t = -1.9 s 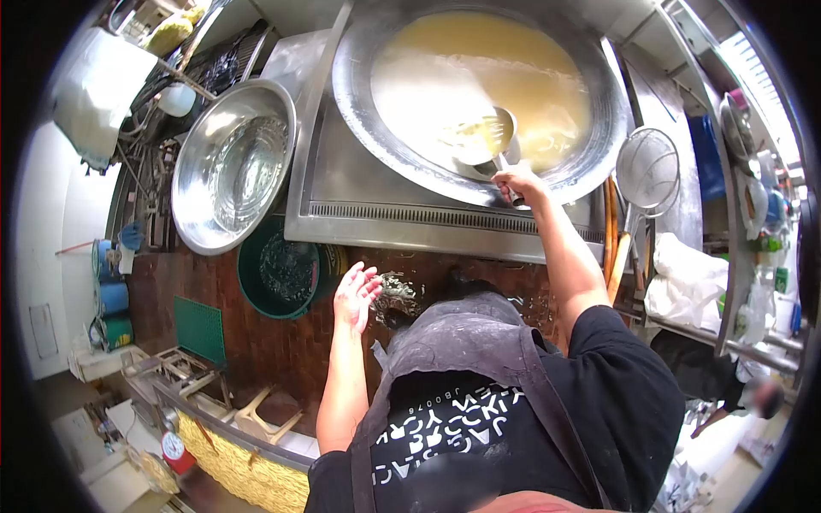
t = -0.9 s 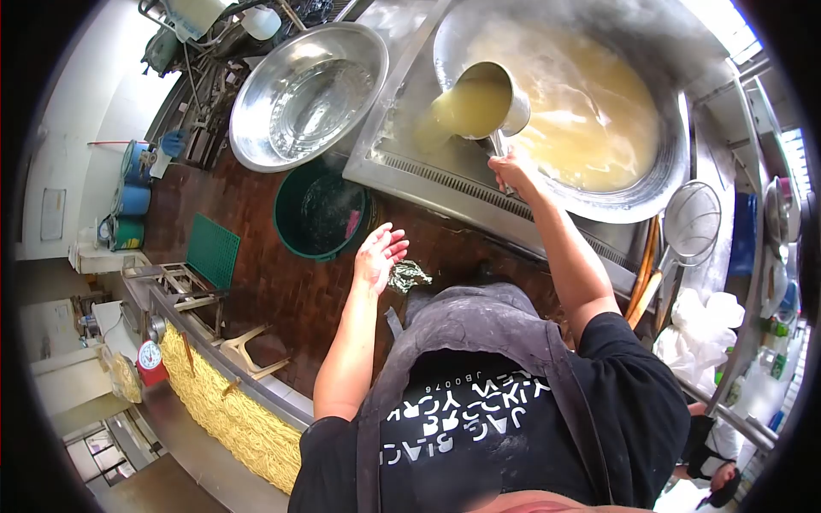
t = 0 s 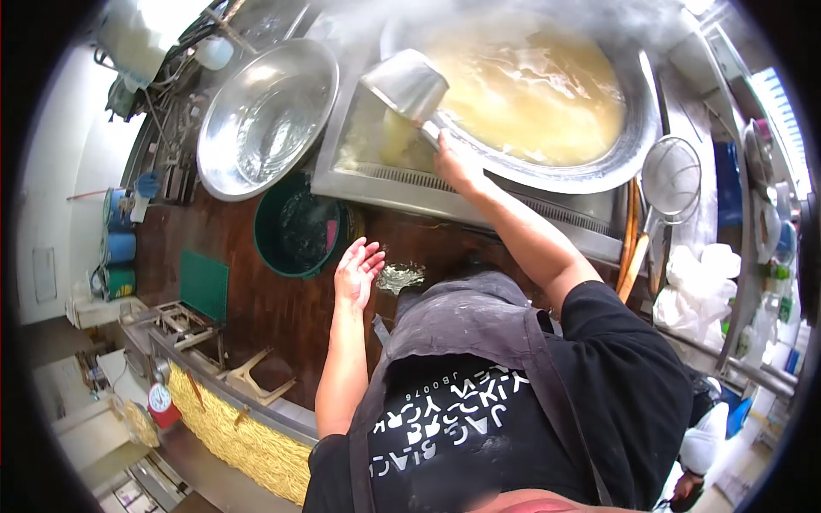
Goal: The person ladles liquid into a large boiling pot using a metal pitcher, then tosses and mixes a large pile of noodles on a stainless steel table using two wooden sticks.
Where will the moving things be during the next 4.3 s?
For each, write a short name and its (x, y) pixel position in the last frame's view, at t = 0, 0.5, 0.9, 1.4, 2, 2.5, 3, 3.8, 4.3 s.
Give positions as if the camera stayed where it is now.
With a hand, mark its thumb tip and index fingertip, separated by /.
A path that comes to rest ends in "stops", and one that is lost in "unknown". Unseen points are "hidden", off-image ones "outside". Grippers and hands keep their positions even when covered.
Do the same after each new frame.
metal pitcher with long handle: (407, 86) (576, 102) (561, 131) (499, 109) (446, 98) (439, 96) (424, 88) (594, 121) (517, 114)
left hand: (360, 249)/(365, 239) (360, 247)/(364, 238) (362, 244)/(367, 237) (366, 252)/(370, 243) (359, 262)/(363, 253) (356, 265)/(360, 256) (358, 262)/(363, 253) (363, 257)/(367, 249) (369, 258)/(373, 250)
right hand: (433, 147)/(442, 138) (567, 146)/(574, 143) (545, 166)/(544, 167) (509, 159)/(509, 161) (455, 160)/(462, 157) (446, 160)/(456, 143) (437, 157)/(452, 135) (583, 156)/(586, 151) (520, 153)/(523, 158)

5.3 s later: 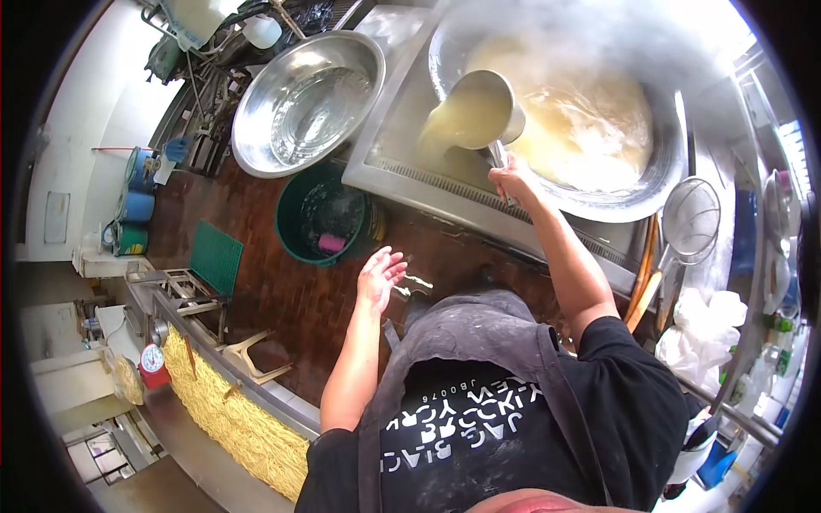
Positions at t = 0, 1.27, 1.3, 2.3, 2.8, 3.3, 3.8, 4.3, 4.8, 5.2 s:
metal pitcher with long handle: (486, 110) (601, 119) (612, 128) (515, 120) (493, 113) (486, 104) (456, 90) (630, 152) (549, 136) (510, 119)
right hand: (492, 174)/(497, 166) (587, 168)/(589, 166) (596, 173)/(598, 169) (525, 176)/(532, 187) (501, 177)/(506, 170) (490, 170)/(503, 159) (488, 153)/(494, 151) (617, 181)/(621, 184) (549, 176)/(551, 182) (521, 174)/(527, 179)

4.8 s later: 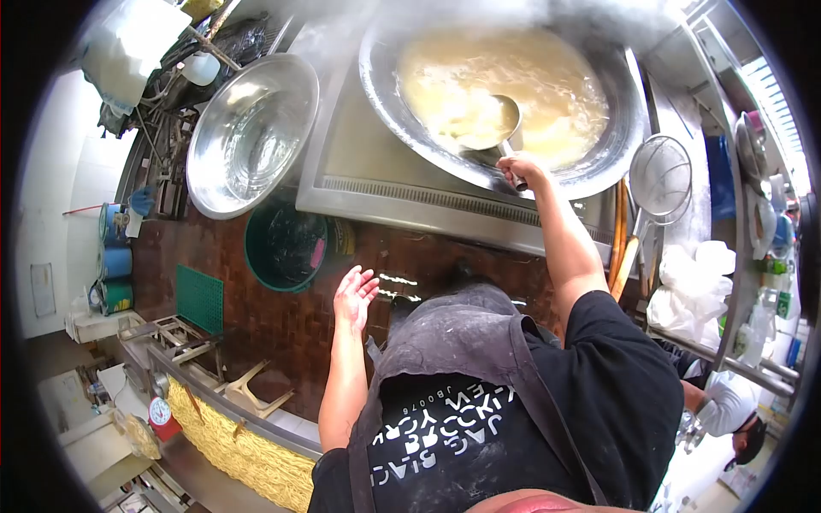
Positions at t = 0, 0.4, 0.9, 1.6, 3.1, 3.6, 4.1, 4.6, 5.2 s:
metal pitcher with long handle: (493, 123) (446, 115) (417, 110) (394, 99) (439, 113) (418, 105) (406, 95) (362, 107) (244, 229)
left hand: (355, 275)/(359, 267) (349, 276)/(353, 267) (349, 277)/(353, 269) (348, 277)/(353, 270) (352, 276)/(356, 269) (350, 283)/(354, 275) (353, 278)/(356, 270) (369, 262)/(371, 255) (274, 250)/(286, 240)
right hand: (499, 164)/(502, 170) (467, 171)/(475, 174) (437, 168)/(443, 155) (447, 152)/(437, 141) (464, 170)/(475, 176) (434, 164)/(443, 155) (425, 159)/(436, 145) (414, 154)/(415, 142) (275, 260)/(283, 247)

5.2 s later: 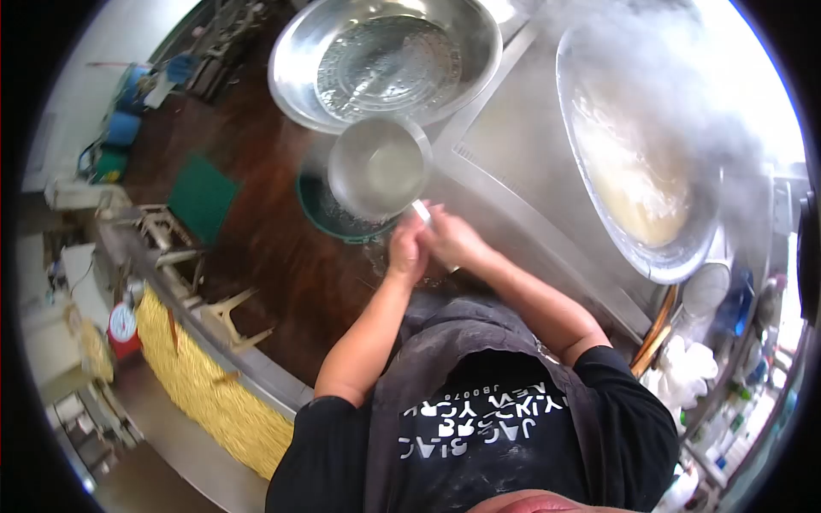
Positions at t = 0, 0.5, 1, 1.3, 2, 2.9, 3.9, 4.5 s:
metal pitcher with long handle: (380, 167) (334, 176) (342, 180) (347, 182) (339, 185) (427, 38) (361, 185) (385, 197)
left hand: (416, 214)/(428, 206) (349, 199)/(342, 202) (368, 192)/(365, 192) (361, 199)/(358, 202) (351, 241)/(343, 234) (400, 102)/(394, 98) (352, 207)/(349, 204) (362, 209)/(365, 206)
right hand: (420, 230)/(428, 215) (403, 245)/(407, 237) (428, 262)/(431, 266) (430, 258)/(433, 255) (440, 189)/(439, 183) (513, 165)/(515, 159) (526, 462)/(522, 466) (501, 491)/(490, 496)

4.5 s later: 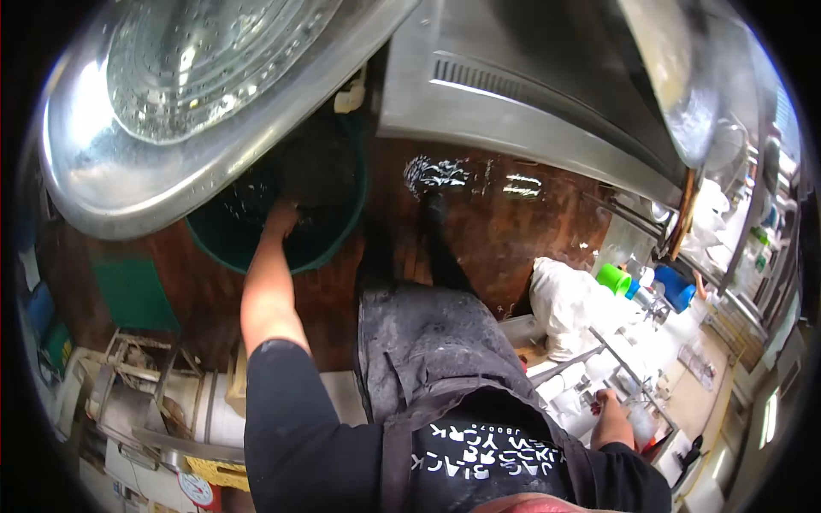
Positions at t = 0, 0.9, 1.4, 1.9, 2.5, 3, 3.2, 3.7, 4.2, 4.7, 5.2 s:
metal pitcher with long handle: (314, 171) (686, 297) hidden hidden (219, 378) (261, 194) (274, 191) (309, 185) (361, 260) hidden hidden
left hand: (298, 207)/(297, 198) (587, 424)/(566, 382) unknown
right hand: (597, 398)/(590, 406) (590, 297)/(586, 301) (578, 305)/(576, 306) (587, 296)/(584, 300) (600, 275)/(599, 281) (611, 323)/(610, 327) (608, 349)/(604, 355) (599, 348)/(597, 353) (591, 276)/(589, 282) (585, 277)/(584, 279) (596, 292)/(595, 295)

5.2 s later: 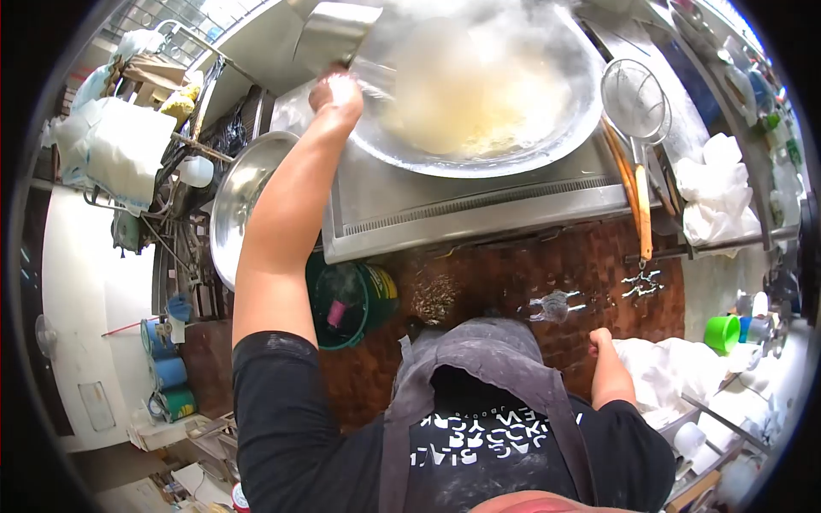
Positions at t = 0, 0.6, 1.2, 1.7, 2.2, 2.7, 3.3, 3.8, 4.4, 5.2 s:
metal pitcher with long handle: (336, 36) (258, 283) (332, 306) (325, 301) (317, 296) (315, 200) (366, 90) (304, 57) (298, 331) hidden
left hand: (344, 79)/(339, 80) (287, 318)/(284, 322) (340, 317)/(340, 319) (357, 314)/(356, 308) (323, 332)/(321, 329) (315, 261)/(310, 250) (350, 125)/(346, 126) (313, 109)/(311, 109) (314, 345)/(312, 351) (357, 314)/(357, 312)
right hand: (592, 340)/(589, 343) (562, 310)/(561, 314) (573, 361)/(571, 367) (585, 395)/(583, 401) (568, 340)/(570, 341) (354, 393)/(292, 428) (548, 422)/outside (419, 286)/(403, 273) (336, 268)/(321, 249) (345, 261)/(326, 247)

